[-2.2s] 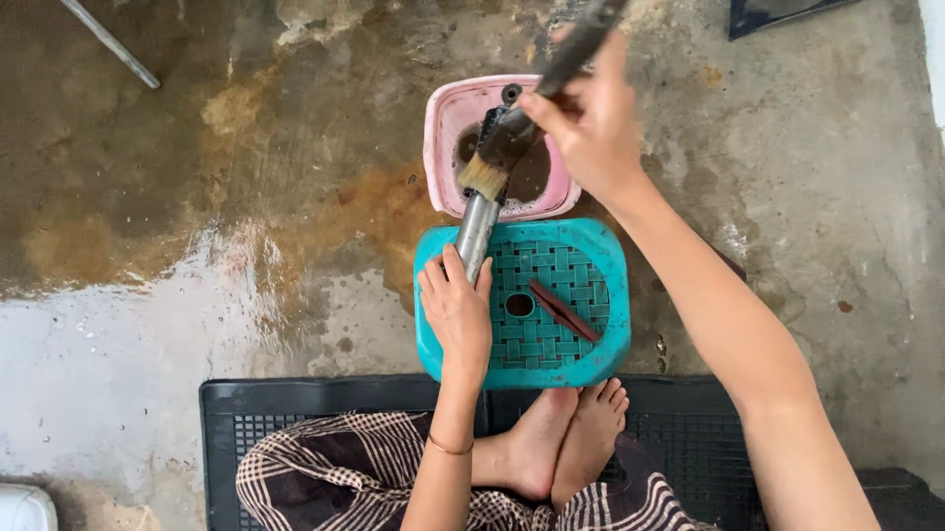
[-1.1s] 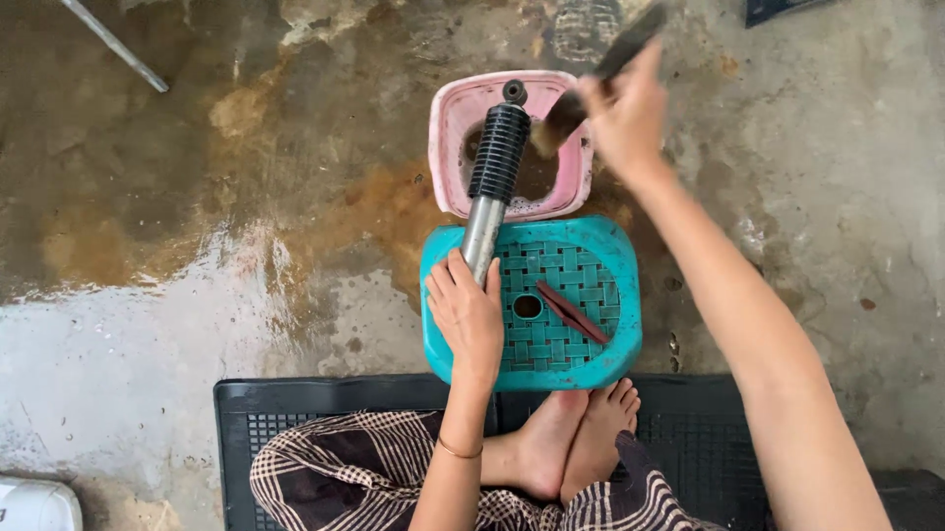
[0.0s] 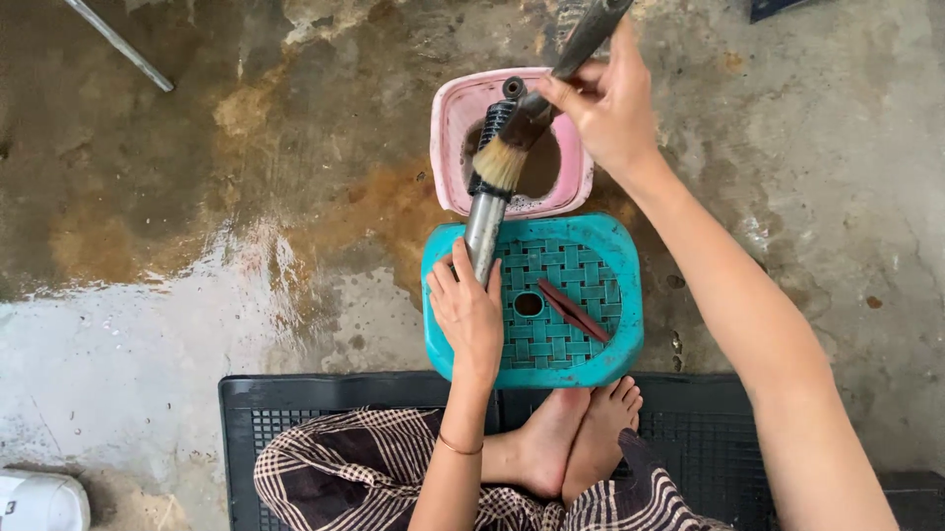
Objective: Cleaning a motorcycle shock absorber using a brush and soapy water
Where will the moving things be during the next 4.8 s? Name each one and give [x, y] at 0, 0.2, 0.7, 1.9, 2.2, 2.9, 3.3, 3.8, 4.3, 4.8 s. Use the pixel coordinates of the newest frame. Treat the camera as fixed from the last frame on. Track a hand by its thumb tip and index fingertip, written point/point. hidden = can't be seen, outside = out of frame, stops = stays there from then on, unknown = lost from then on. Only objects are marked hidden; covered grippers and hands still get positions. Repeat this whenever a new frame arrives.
black and silver shock absorber: [489, 204] [487, 202] [489, 201] [483, 204] [484, 204] [502, 205] [502, 206] [506, 206] [505, 205] [508, 197]
paintbrush with dark handle: [552, 86] [555, 52] [546, 99] [589, 148] [565, 135] [619, 89] [561, 80] [546, 67] [555, 82] [483, 273]
left hand: [496, 259]/[456, 240] [496, 257]/[456, 240] [496, 258]/[458, 241] [482, 268]/[454, 246] [482, 270]/[454, 252] [512, 269]/[491, 236] [508, 268]/[493, 233] [506, 268]/[499, 236] [505, 269]/[499, 239] [511, 293]/[479, 249]
right hand: [538, 82]/[579, 21] [539, 43]/outside [535, 100]/[539, 91] [561, 150]/[573, 143] [553, 137]/[568, 129] [597, 84]/[644, 41] [551, 73]/outside [532, 65]/outside [537, 82]/[534, 71] [485, 298]/[478, 287]

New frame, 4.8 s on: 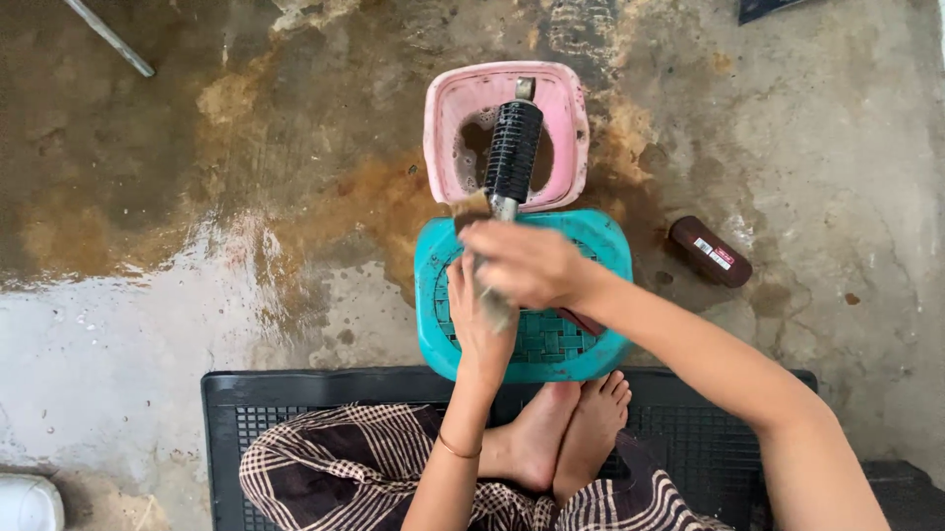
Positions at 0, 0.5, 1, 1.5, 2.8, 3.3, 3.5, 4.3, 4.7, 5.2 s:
black and silver shock absorber: [505, 192] [500, 199] [498, 202] [498, 202] [495, 209] [494, 210] [495, 209] [496, 207] [491, 202] [496, 217]
paintbrush with dark handle: [484, 265] [568, 72] [601, 101] [648, 144] [598, 160] [606, 163] [606, 162] [569, 188] [511, 221] [553, 219]
left hand: [506, 289]/[475, 243] [499, 264]/[495, 232] [502, 264]/[494, 231] [506, 268]/[497, 229] [507, 262]/[480, 226] [506, 262]/[479, 227] [507, 263]/[478, 227] [507, 261]/[480, 227] [505, 262]/[478, 227] [505, 270]/[482, 237]
right hand: [486, 291]/[479, 280] [572, 52]/outside [593, 94]/[697, 63] [655, 131]/[740, 143] [602, 147]/[690, 134] [609, 151]/[705, 147] [609, 148]/[704, 148] [541, 182]/[543, 189] [506, 242]/[508, 236] [530, 224]/[549, 235]

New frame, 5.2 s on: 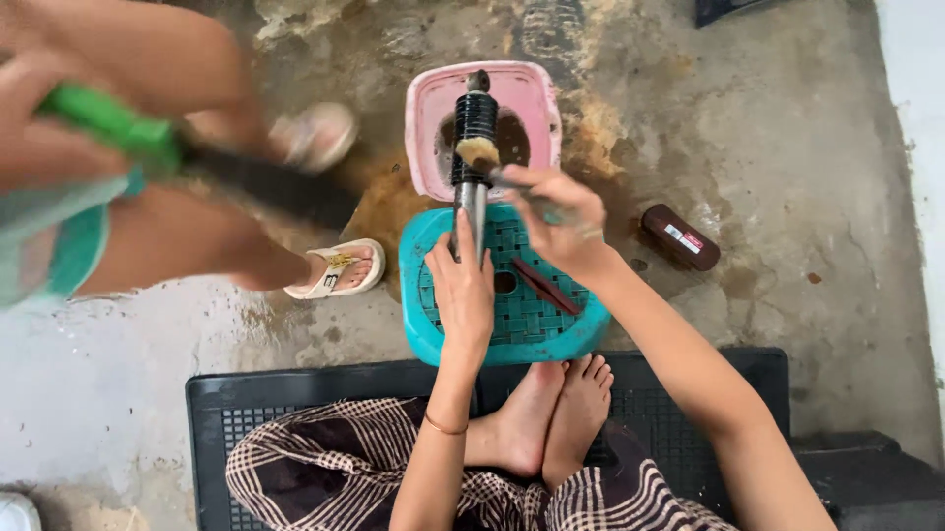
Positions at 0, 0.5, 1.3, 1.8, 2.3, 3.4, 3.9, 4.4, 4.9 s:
black and silver shock absorber: [471, 189] [494, 221] [514, 262] [508, 262] [510, 264] [498, 249] stops
paintbrush with dark handle: [524, 187] [668, 189] [625, 290] [619, 284] [621, 275] [398, 314] [189, 420] [141, 426] [161, 414]
left hand: [485, 250]/[460, 216] [483, 280]/[474, 240] [479, 320]/[484, 281] [478, 317]/[482, 278] [479, 319]/[484, 279] [276, 456]/[199, 399] outside/[48, 520] outside outside
right hand: [503, 193]/[521, 203] [690, 178]/[676, 190] [597, 264]/[595, 252] [592, 257]/[584, 248] [600, 243]/[594, 236] [341, 302]/[336, 288] [116, 435]/[118, 413] [45, 454]/[61, 407] [64, 442]/[71, 383]

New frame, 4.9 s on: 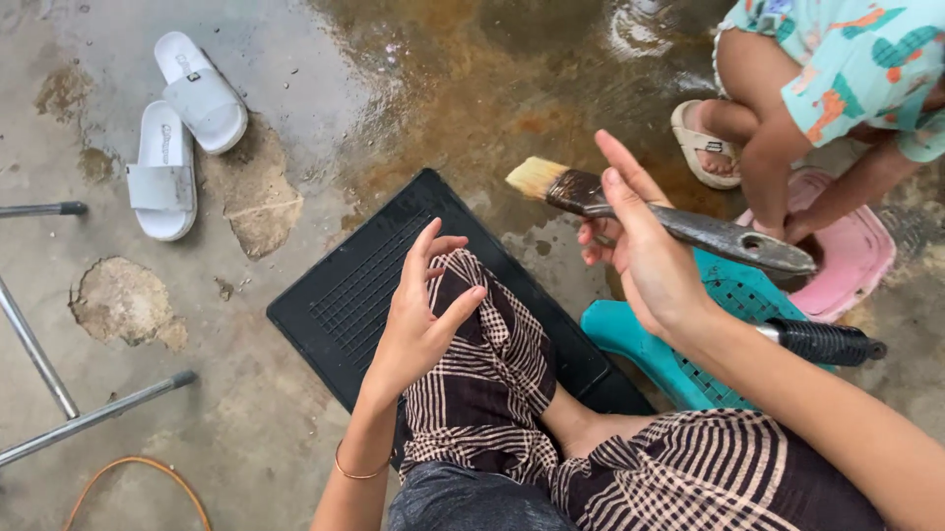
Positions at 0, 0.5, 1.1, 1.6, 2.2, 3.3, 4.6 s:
paintbrush with dark handle: [654, 220] [638, 221] [635, 212] [642, 211] [637, 186] [666, 187] [852, 238]
left hand: [482, 290]/[437, 221] [487, 282]/[428, 219] [470, 282]/[400, 218] [428, 266]/[346, 204] outside [361, 238]/[272, 158] [582, 276]/[532, 173]
right hand: [606, 173]/[601, 137] [589, 200]/[581, 180] [577, 205]/[562, 175] [584, 202]/[566, 172] [634, 182]/[607, 153] [644, 176]/[622, 156] [835, 216]/[811, 190]

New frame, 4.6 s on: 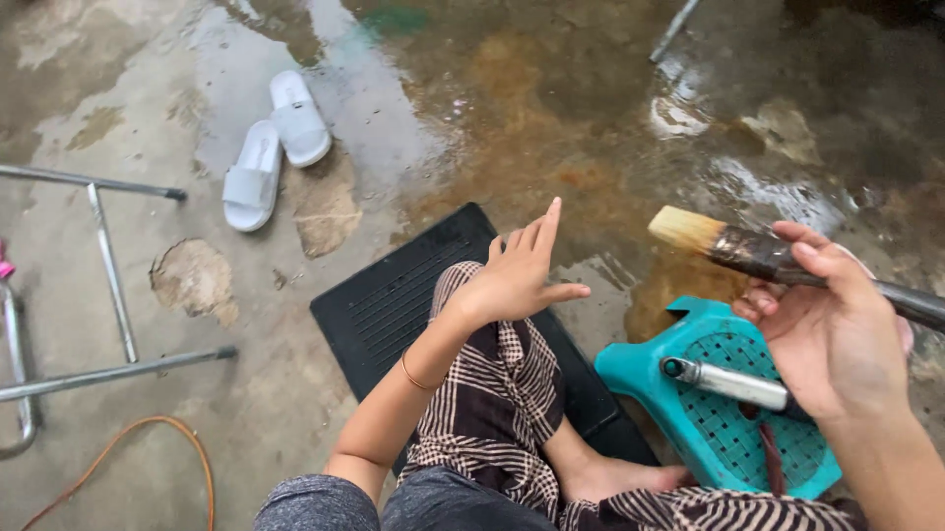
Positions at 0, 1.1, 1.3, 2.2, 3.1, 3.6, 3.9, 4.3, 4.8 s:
black and silver shock absorber: [780, 398] [789, 361] [775, 368] [772, 385] [776, 388] [771, 383] stops
paintbrush with dark handle: [815, 271] [891, 458] [928, 457] [902, 485] [899, 499] [875, 493] [858, 491] [854, 488] [878, 485]
left hand: [588, 291]/[556, 200] [780, 387]/[782, 334] [769, 387]/[787, 352] [766, 394]/[788, 372] [773, 398]/[795, 374] [768, 397]/[793, 371] [776, 392]/[795, 365] stops
right hand: [800, 251]/[782, 229] [861, 410]/[877, 412] [904, 413]/[904, 416] [898, 447]/[893, 447] [888, 454]/[886, 457] [866, 448]/[861, 449] [858, 450]/[859, 454] [839, 443]/[837, 447] [879, 441]/[877, 442]

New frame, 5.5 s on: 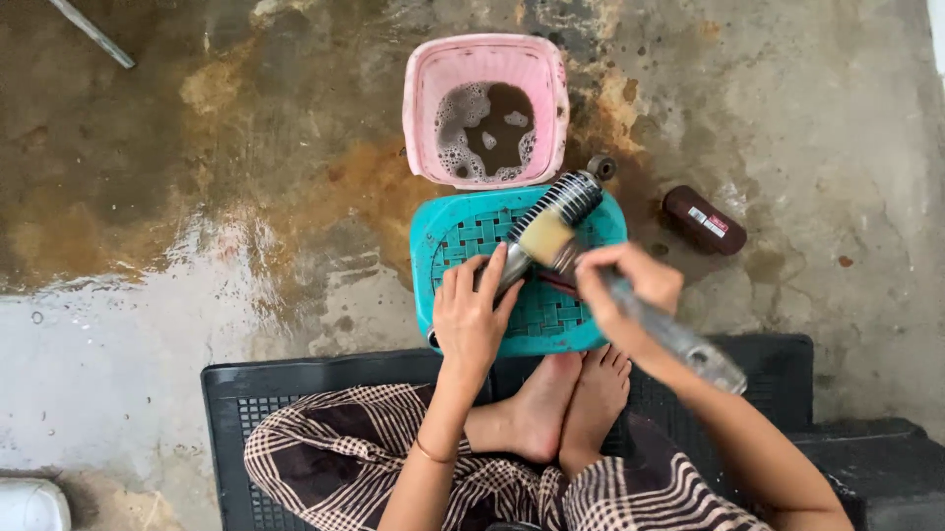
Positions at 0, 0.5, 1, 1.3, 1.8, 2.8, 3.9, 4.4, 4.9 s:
paintbrush with dark handle: [623, 296] [665, 265] [618, 311] [605, 313] [654, 266] [647, 273] [640, 278] [612, 314] [655, 268]
left hand: [518, 279]/[501, 248] [522, 286]/[511, 258] [523, 287]/[499, 257] [526, 290]/[499, 265] [526, 291]/[502, 268] [523, 288]/[496, 261] [514, 279]/[483, 250] stops
right hand: [584, 263]/[580, 268] [639, 228]/[632, 234] [587, 266]/[583, 275] [567, 281]/[564, 284] [629, 227]/[622, 233] [622, 244]/[614, 253] [614, 245]/[609, 251] [575, 287]/[573, 297] [636, 236]/[631, 235]

